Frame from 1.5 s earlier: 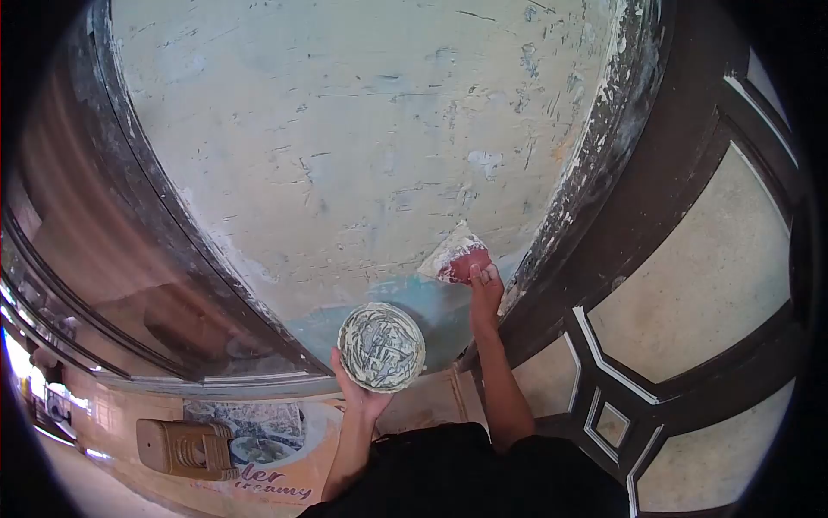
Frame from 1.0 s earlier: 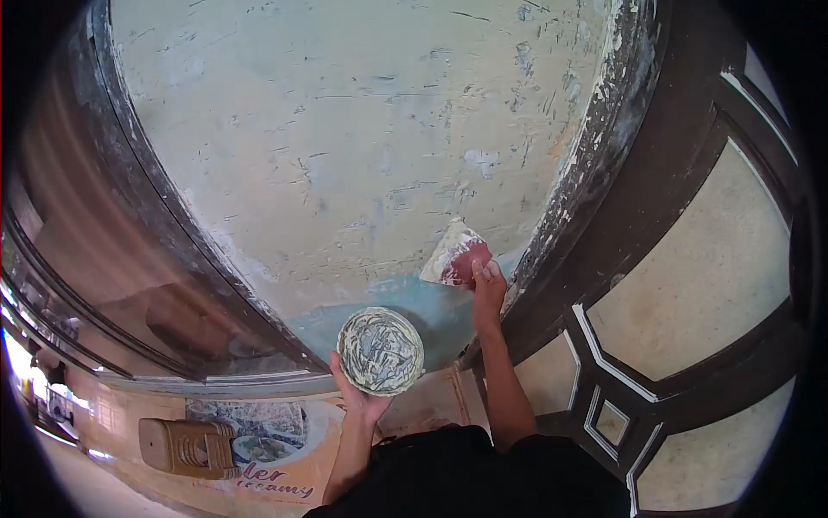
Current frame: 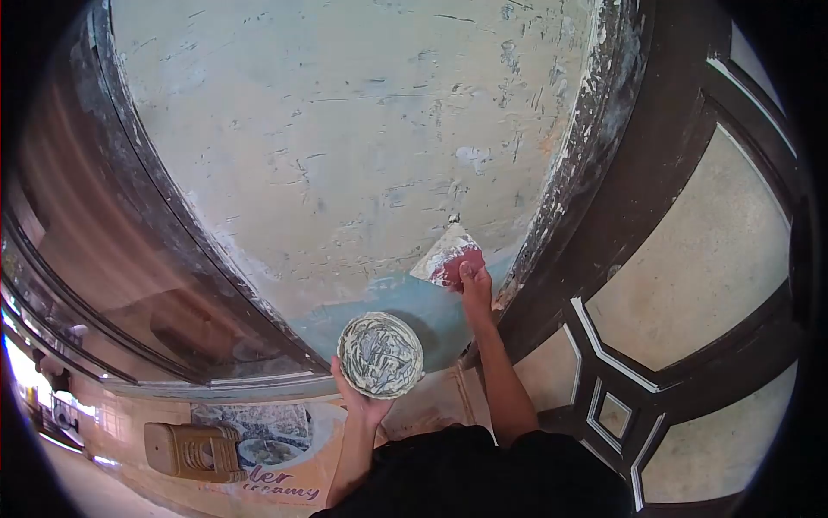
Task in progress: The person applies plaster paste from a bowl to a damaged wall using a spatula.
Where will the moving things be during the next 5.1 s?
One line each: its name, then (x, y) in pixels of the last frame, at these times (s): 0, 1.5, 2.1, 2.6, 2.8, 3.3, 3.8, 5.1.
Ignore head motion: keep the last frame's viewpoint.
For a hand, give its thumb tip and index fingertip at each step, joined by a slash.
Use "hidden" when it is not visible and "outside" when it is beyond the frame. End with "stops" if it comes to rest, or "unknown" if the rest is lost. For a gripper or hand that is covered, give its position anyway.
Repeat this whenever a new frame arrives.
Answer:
round bowl of plaster paste: (380, 355) (381, 363) (383, 367) (386, 368) (385, 370) (382, 375) (383, 378) (375, 363)
red plaster-covered spatula: (452, 259) (456, 269) (455, 249) (454, 254) (459, 270) (454, 252) (452, 243) (482, 252)
right hand: (462, 260)/(459, 264) (467, 263)/(463, 265) (471, 252)/(465, 251) (467, 254)/(464, 254) (471, 267)/(466, 265) (469, 255)/(464, 250) (466, 246)/(465, 242) (502, 252)/(507, 244)

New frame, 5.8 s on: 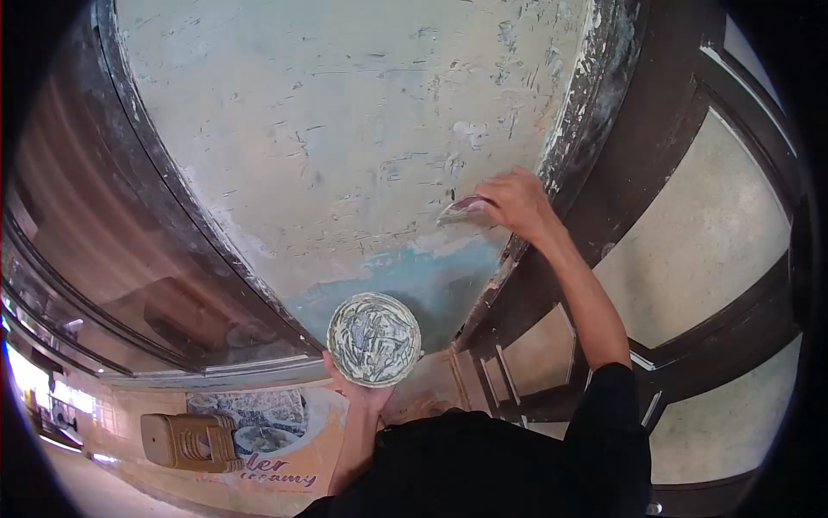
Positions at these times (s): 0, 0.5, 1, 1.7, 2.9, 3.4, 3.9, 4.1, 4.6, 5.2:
round bowl of plaster paste: (374, 339) (379, 342) (384, 349) stops
red plaster-covered spatula: (464, 210) (461, 203) (459, 195) (476, 160) (451, 197) (456, 189) (463, 185) (473, 175) (466, 201) (451, 197)
left hand: (320, 352)/(359, 319) (324, 353)/(365, 321) (328, 359)/(369, 327) (330, 362)/(371, 330) (324, 369)/(369, 332) (322, 368)/(369, 330) (321, 370)/(368, 330) (320, 374)/(365, 332) (324, 372)/(370, 330) (327, 366)/(373, 327)
right hand: (478, 203)/(484, 194) (474, 199)/(481, 191) (469, 194)/(477, 186) (487, 164)/(495, 155) (463, 196)/(466, 186) (463, 187)/(470, 178) (474, 181)/(478, 174) (487, 174)/(492, 166) (472, 193)/(472, 185) (459, 191)/(463, 184)

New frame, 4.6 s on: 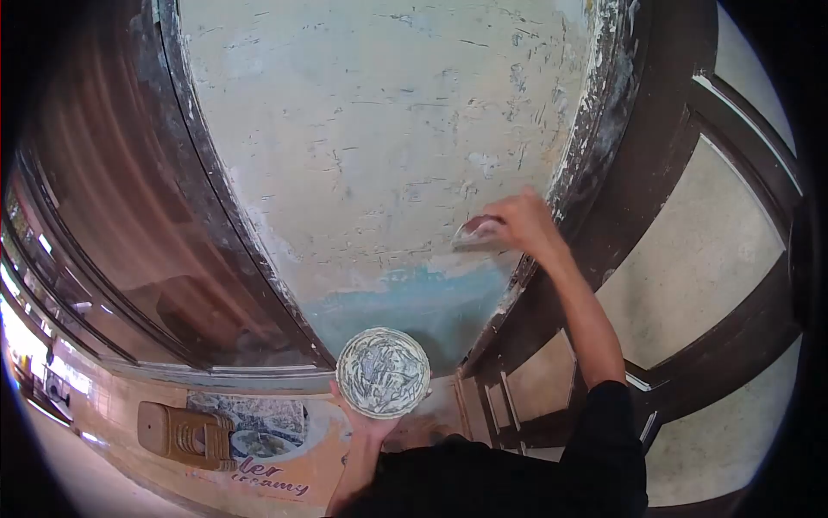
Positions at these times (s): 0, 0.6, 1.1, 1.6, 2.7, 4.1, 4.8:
round bowl of plaster paste: (383, 373) (387, 371) (386, 370) (386, 369) (383, 358) (371, 353) (373, 352)
red plaster-covered spatula: (477, 231) (464, 228) (468, 231) (504, 221) (498, 322) (501, 274) (509, 235)
left hand: (329, 379)/(379, 346) (333, 374)/(382, 345) (332, 375)/(379, 347) (329, 373)/(377, 343) (332, 362)/(379, 335) (321, 359)/(364, 331) unknown
right hand: (483, 224)/(484, 217) (472, 222)/(476, 216) (478, 228)/(480, 219) (520, 209)/(518, 204) (526, 338)/(511, 324) (496, 281)/(486, 279) (503, 250)/(500, 245)

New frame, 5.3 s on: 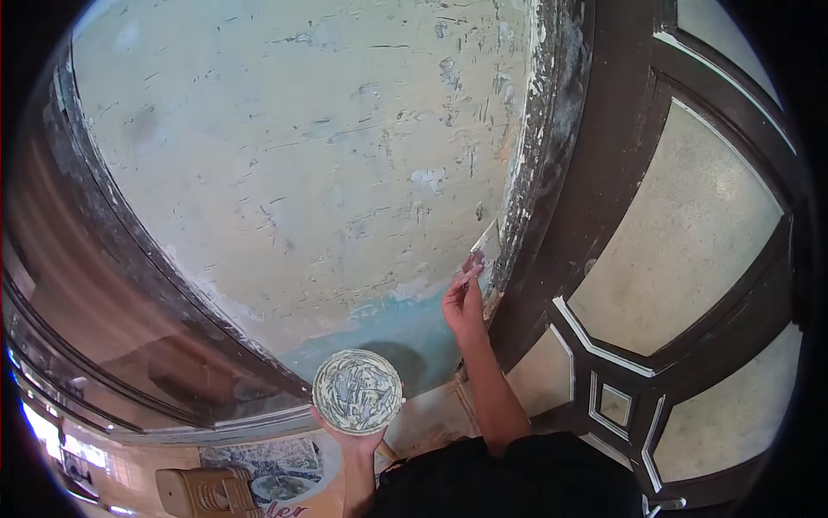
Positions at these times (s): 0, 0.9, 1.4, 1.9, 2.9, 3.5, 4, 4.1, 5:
round bowl of plaster paste: (357, 392) (351, 357) (348, 361) (360, 368) (358, 386) (364, 388) (363, 396) (365, 395) (360, 408)
red plaster-covered spatula: (481, 251) (427, 342) (433, 363) (493, 294) (483, 228) (485, 218) (483, 232) (474, 212) (457, 285)
left hand: (308, 408)/(347, 370) (306, 386)/(333, 340) (308, 395)/(329, 348) (315, 395)/(339, 350) (312, 410)/(339, 369) (316, 410)/(346, 371) (316, 417)/(346, 378) (318, 417)/(347, 377) (314, 428)/(343, 387)
right hand: (476, 269)/(473, 263) (448, 348)/(436, 344) (453, 368)/(445, 365) (497, 312)/(491, 303) (495, 238)/(491, 241) (493, 233)/(490, 238) (494, 242)/(490, 246) (487, 228)/(483, 233) (466, 290)/(463, 290)

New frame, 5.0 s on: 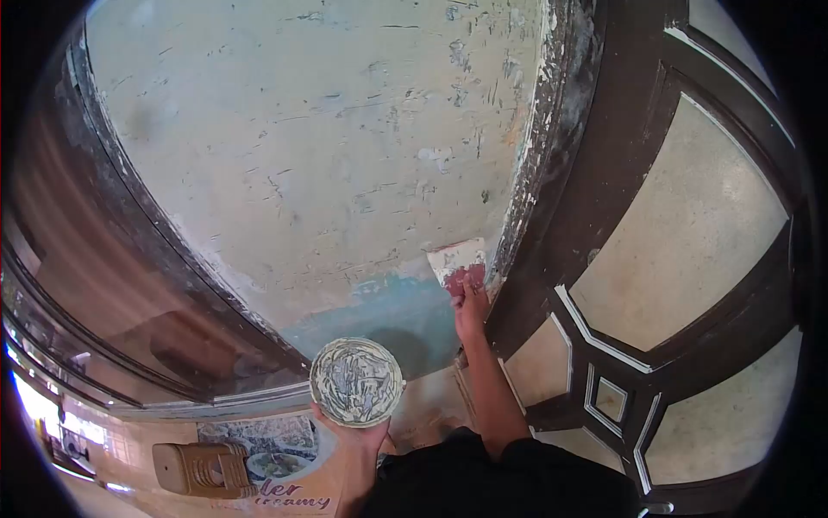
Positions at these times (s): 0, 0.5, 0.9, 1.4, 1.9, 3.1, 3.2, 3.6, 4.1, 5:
round bowl of plaster paste: (356, 382) (351, 388) (350, 391) (350, 395) (351, 388) (381, 392) (383, 392) (387, 391) (387, 388) (373, 379)
red plaster-covered spatula: (459, 265) (449, 247) (459, 217) (455, 283) (443, 309) (406, 357) (408, 354) (392, 384) (401, 351) (399, 381)
right hand: (467, 271)/(465, 271) (451, 254)/(452, 254) (465, 231)/(466, 225) (459, 290)/(459, 285) (453, 313)/(451, 310) (425, 369)/(424, 364) (426, 369)/(424, 362) (415, 386)/(409, 379) (418, 365)/(415, 358) (417, 375)/(412, 371)

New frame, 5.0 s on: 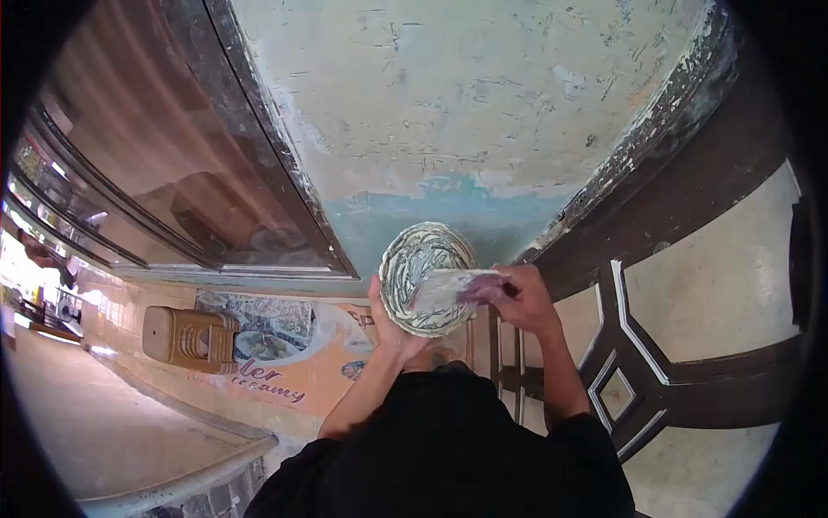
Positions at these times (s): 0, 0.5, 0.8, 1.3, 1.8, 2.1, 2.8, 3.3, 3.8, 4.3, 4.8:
round bowl of plaster paste: (428, 278) (414, 274) (403, 272) (393, 278) (406, 286) (423, 284) (414, 271) (419, 268) (413, 269) (416, 271) (419, 272)
red plaster-covered spatula: (459, 289) (455, 273) (451, 288) (468, 273) (595, 275) (612, 228) (567, 176) (578, 178) (561, 184) (571, 170) (562, 166)
left hand: (367, 275)/(423, 255) (362, 274)/(408, 250) (355, 288)/(391, 256) (343, 302)/(377, 260) (356, 300)/(393, 263) (372, 291)/(410, 258) (363, 280)/(397, 249) (368, 275)/(403, 245) (361, 279)/(395, 247) (364, 278)/(399, 248) (367, 278)/(404, 249)
right hand: (481, 288)/(476, 283) (478, 286)/(476, 281) (469, 300)/(463, 293) (489, 289)/(478, 294) (618, 288)/(593, 269) (627, 246)/(618, 226) (572, 190)/(573, 190) (583, 189)/(584, 185) (569, 188)/(567, 189) (576, 181)/(572, 188) (569, 181)/(565, 181)

